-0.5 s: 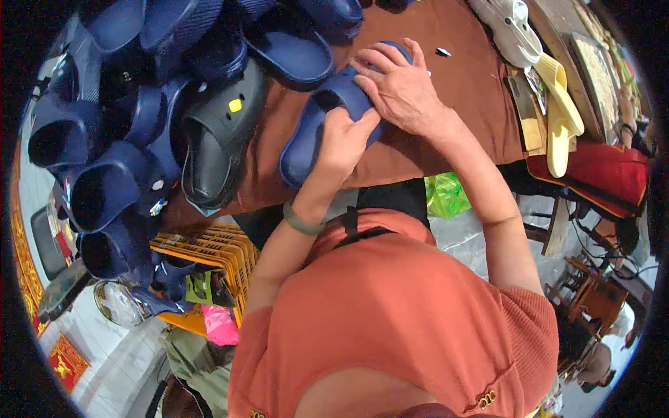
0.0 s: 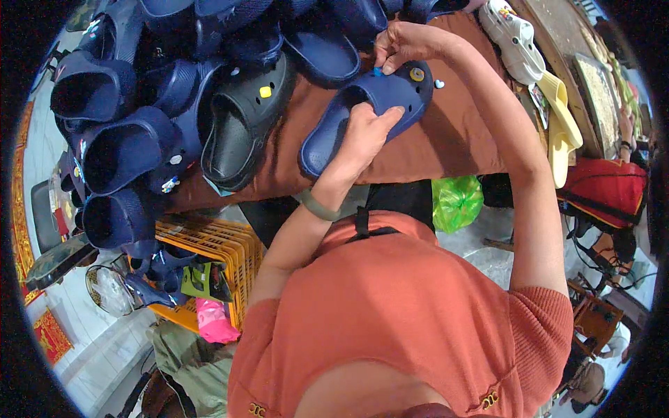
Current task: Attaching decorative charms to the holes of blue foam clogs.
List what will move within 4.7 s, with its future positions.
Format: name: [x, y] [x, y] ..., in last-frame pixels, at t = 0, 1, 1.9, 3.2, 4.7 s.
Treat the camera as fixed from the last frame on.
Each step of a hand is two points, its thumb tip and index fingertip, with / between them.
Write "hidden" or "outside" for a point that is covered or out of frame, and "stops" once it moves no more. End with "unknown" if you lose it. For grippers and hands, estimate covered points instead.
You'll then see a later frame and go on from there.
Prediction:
small pale blue-white charm: [439, 84] [434, 85] [398, 112] hidden hidden
small white charm with dark stud: [456, 65] [456, 65] [456, 65] [456, 65] [403, 104]
left hand: [401, 110]/[404, 104] [381, 87]/[392, 103] [375, 81]/[392, 97] [389, 110]/[388, 105] [396, 111]/[388, 109]
right hand: [385, 73]/[379, 66] [440, 83]/[439, 75] [396, 122]/[405, 113] [435, 101]/[428, 89] [414, 131]/[405, 108]

